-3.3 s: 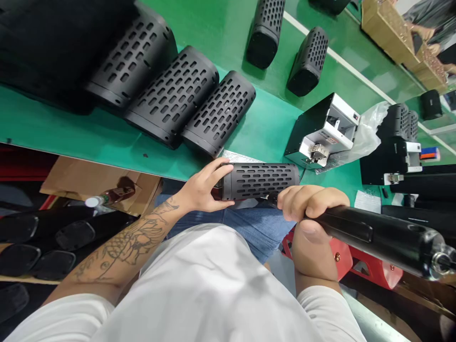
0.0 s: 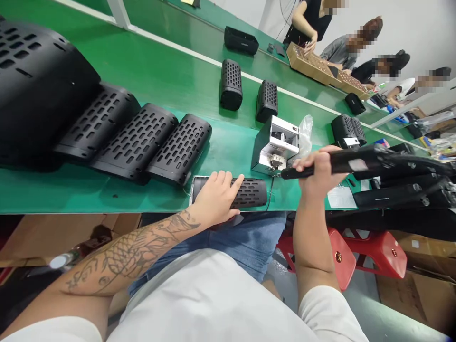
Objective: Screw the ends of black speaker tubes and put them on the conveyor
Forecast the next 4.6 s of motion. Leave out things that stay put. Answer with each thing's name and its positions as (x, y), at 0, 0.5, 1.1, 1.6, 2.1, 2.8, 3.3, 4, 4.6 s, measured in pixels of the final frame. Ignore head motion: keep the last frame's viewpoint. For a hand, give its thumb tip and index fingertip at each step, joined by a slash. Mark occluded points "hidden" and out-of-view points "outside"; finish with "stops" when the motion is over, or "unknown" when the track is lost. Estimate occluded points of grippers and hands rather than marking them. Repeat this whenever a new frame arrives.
black electric screwdriver: (338, 162) (318, 202) (314, 203) (315, 202) (311, 198) (320, 154) (289, 203) (276, 206) (315, 146)
left hand: (236, 208)/(242, 177) (234, 208)/(242, 177) (234, 208)/(240, 177) (235, 209)/(241, 178) (235, 208)/(240, 177) (213, 208)/(217, 179) (216, 208)/(212, 181) (217, 208)/(214, 182) (212, 211)/(205, 180)
right hand: (324, 151)/(322, 154) (288, 198)/(292, 198) (282, 206)/(289, 202) (281, 208)/(289, 204) (284, 204)/(291, 201) (310, 141)/(310, 148) (255, 208)/(263, 201) (235, 217)/(252, 212) (306, 132)/(307, 141)

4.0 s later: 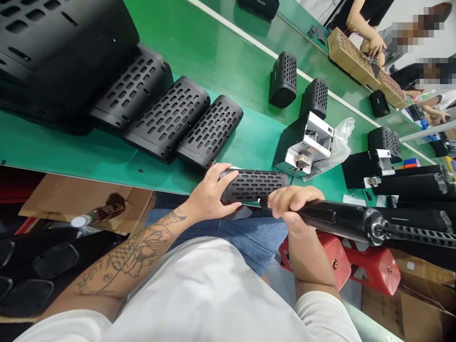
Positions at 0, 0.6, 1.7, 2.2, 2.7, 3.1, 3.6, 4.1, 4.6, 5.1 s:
black electric screwdriver: (328, 216) (360, 153) (284, 224) (283, 221) (315, 213) (328, 210) (317, 217) (355, 209) (354, 152) (403, 213)
black perforated speaker tube: (254, 186) (253, 187) (248, 188) (250, 189) outside (269, 39) (269, 66) stops
black perforated speaker tube: (284, 80) (284, 80) (284, 80) (284, 80) (284, 80) (284, 80) (343, 64) outside (242, 199) (237, 191)
left hand: (236, 200)/(239, 173) (229, 201)/(232, 169) (236, 205)/(233, 168) (232, 209)/(232, 174) (249, 60)/(211, 21) (251, 73)/(227, 40) (317, 104)/(297, 87) (295, 78)/(275, 85) (214, 223)/(227, 180) (209, 208)/(209, 174)
right hand: (277, 218)/(292, 215) (356, 137)/(350, 147) (229, 239)/(244, 218) (242, 253)/(251, 226) unknown

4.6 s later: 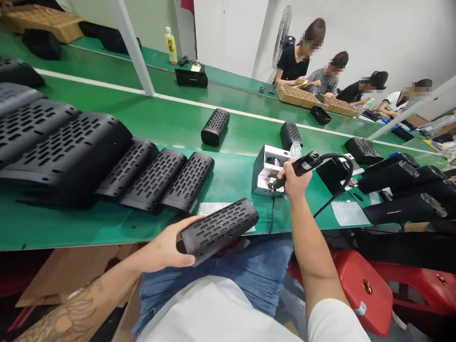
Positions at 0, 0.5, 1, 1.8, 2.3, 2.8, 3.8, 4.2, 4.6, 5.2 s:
black electric screwdriver: (298, 168) (311, 210) (284, 212) (301, 202) (312, 172) (302, 177) (264, 230) (272, 223) (301, 165) (316, 182)
black perforated speaker tube: (217, 231) (218, 226) (218, 226) (221, 226) (226, 226) (229, 223) stops
left hand: (196, 260)/(208, 217) (194, 247)/(192, 216) (196, 250)/(193, 217) (197, 251)/(194, 218) (207, 251)/(197, 212) (209, 246)/(204, 210) (211, 248)/(205, 212) (210, 246)/(204, 211) stops
right hand: (285, 160)/(289, 164) (293, 208)/(293, 204) (256, 217)/(267, 215) (279, 202)/(284, 199) (295, 159)/(301, 164) (287, 169)/(293, 172) (229, 246)/(245, 237) (245, 234)/(255, 225) (284, 158)/(289, 164) (307, 168)/(306, 176)

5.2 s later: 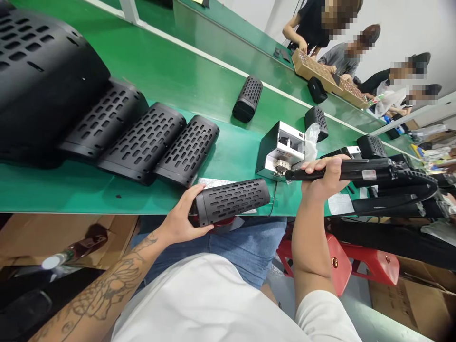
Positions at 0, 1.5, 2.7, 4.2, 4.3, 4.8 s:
black electric screwdriver: (342, 171) (355, 214) (313, 271) (301, 226) (344, 193) (337, 155)
left hand: (209, 222)/(203, 186) (228, 230)/(235, 212) (211, 239)/(220, 227) (220, 238)/(205, 212) (219, 248)/(220, 229) (236, 227)/(257, 200)
right hand: (337, 155)/(329, 163) (361, 208)/(333, 205) (331, 339)/(315, 283) (257, 240)/(263, 215) (315, 183)/(317, 177) (326, 140)/(321, 146)

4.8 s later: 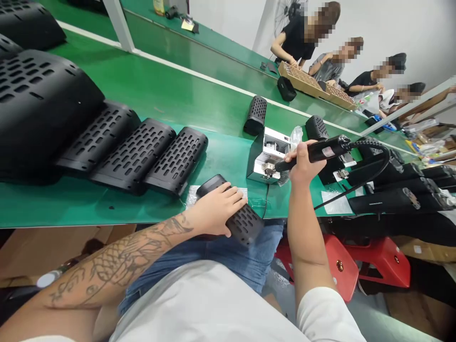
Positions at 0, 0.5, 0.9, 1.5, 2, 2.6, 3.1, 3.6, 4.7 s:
black electric screwdriver: (316, 153) (306, 161) (318, 215) (305, 198) (305, 209) (300, 208) (301, 203) (301, 201) (286, 208)
black perforated speaker tube: (230, 210) (224, 201) (226, 202) (228, 202) (229, 202) (230, 202) (230, 202) (229, 202) (223, 202)
left hand: (229, 231)/(248, 203) (211, 215)/(219, 185) (210, 214)/(219, 187) (212, 215)/(217, 188) (211, 217)/(218, 188) (211, 217)/(218, 188) (210, 218)/(218, 187) (211, 217)/(218, 187) (207, 222)/(197, 194)
right hand: (302, 140)/(302, 146) (294, 151)/(296, 156) (293, 216)/(296, 210) (276, 200)/(286, 200) (272, 220)/(282, 211) (267, 227)/(277, 215) (269, 223)/(279, 211) (281, 214)/(284, 206) (294, 239)/(266, 203)

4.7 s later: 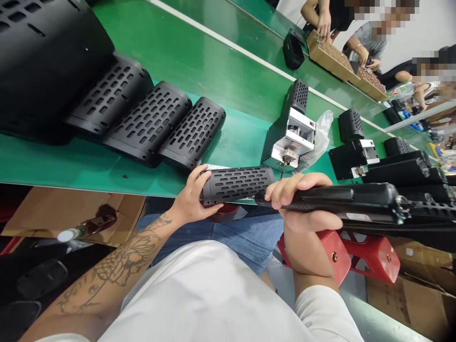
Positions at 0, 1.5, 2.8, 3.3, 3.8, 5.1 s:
black electric screwdriver: (331, 199) (355, 142) (255, 207) (255, 216) hidden (331, 146)
black perforated speaker tube: (237, 184) (238, 184) (235, 185) (238, 186) (228, 83) (249, 62)
black perforated speaker tube: (193, 134) (193, 134) (193, 134) (193, 134) (193, 134) (220, 144)
left hand: (218, 202)/(212, 173) (217, 200)/(211, 172) (223, 204)/(210, 171) (221, 204)/(210, 169) (211, 126)/(171, 76) (220, 159)/(240, 129)
right hand: (341, 235)/(302, 191) (353, 126)/(340, 133) (206, 228)/(220, 207) (198, 253)/(215, 226) unknown

